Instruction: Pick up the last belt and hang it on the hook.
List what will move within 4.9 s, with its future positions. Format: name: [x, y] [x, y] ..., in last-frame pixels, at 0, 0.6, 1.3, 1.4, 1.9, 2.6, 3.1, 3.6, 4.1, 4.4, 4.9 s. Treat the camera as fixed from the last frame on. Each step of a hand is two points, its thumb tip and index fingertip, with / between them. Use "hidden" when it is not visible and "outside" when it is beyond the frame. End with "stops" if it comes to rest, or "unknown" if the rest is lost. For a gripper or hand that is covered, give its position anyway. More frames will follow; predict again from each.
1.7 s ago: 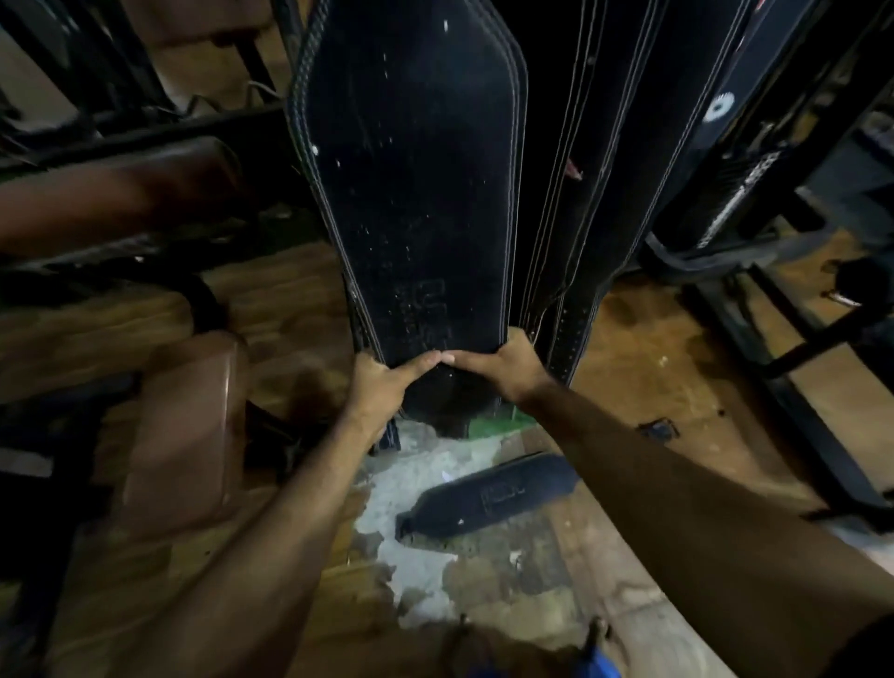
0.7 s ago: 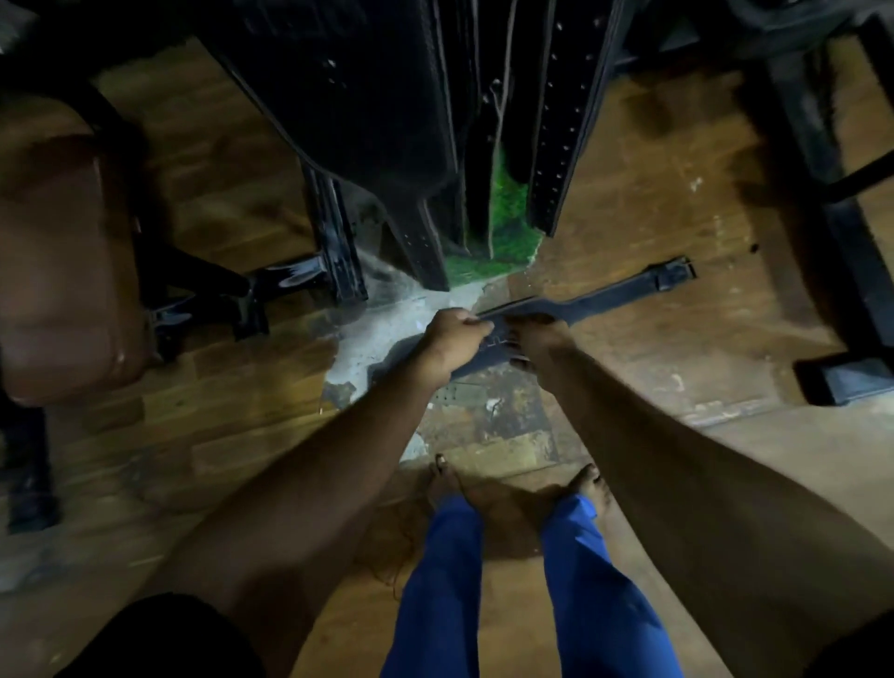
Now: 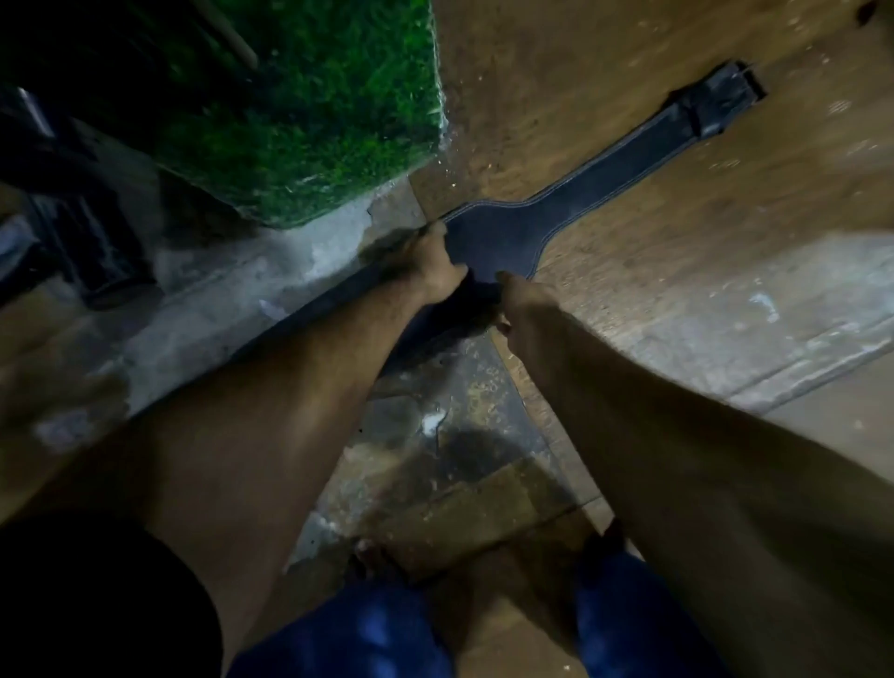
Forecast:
left hand: [466, 268]/[438, 238] [464, 224]/[393, 228] unknown
right hand: [488, 269]/[497, 288] [568, 255]/[531, 283] unknown

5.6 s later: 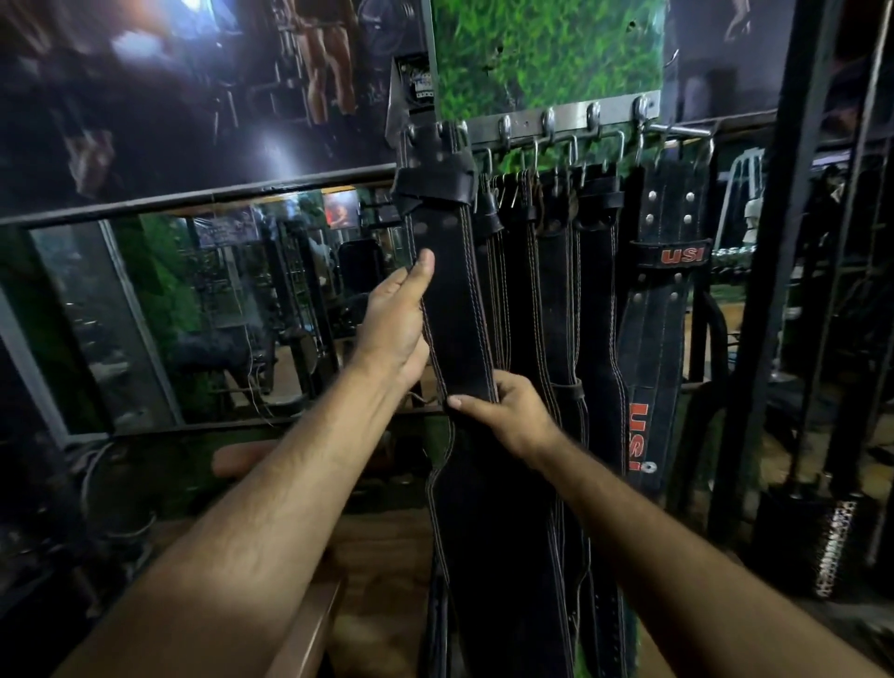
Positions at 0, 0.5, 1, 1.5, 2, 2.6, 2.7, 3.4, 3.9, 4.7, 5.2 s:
black leather weightlifting belt: [496, 545] [485, 554] [519, 604] [486, 629] [428, 539] [391, 504] [398, 484] [432, 455] [437, 482] [461, 504] [484, 533]
left hand: [435, 256]/[451, 262] [429, 261]/[449, 268] [440, 312]/[441, 322] [448, 354]/[458, 367] [391, 258]/[401, 280] [390, 239]/[378, 244] [393, 216]/[404, 228] [406, 178]/[415, 197] [439, 290]/[437, 300] [449, 535]/[446, 516] [468, 643]/[461, 617]
right hand: [451, 410]/[456, 396] [437, 433]/[438, 420] [485, 378]/[477, 388] [451, 311]/[455, 315] [408, 272]/[437, 277] [415, 249]/[416, 262] [423, 231]/[420, 243] [419, 187]/[428, 204] [437, 310]/[447, 322] [465, 525]/[472, 506] [476, 646]/[486, 627]

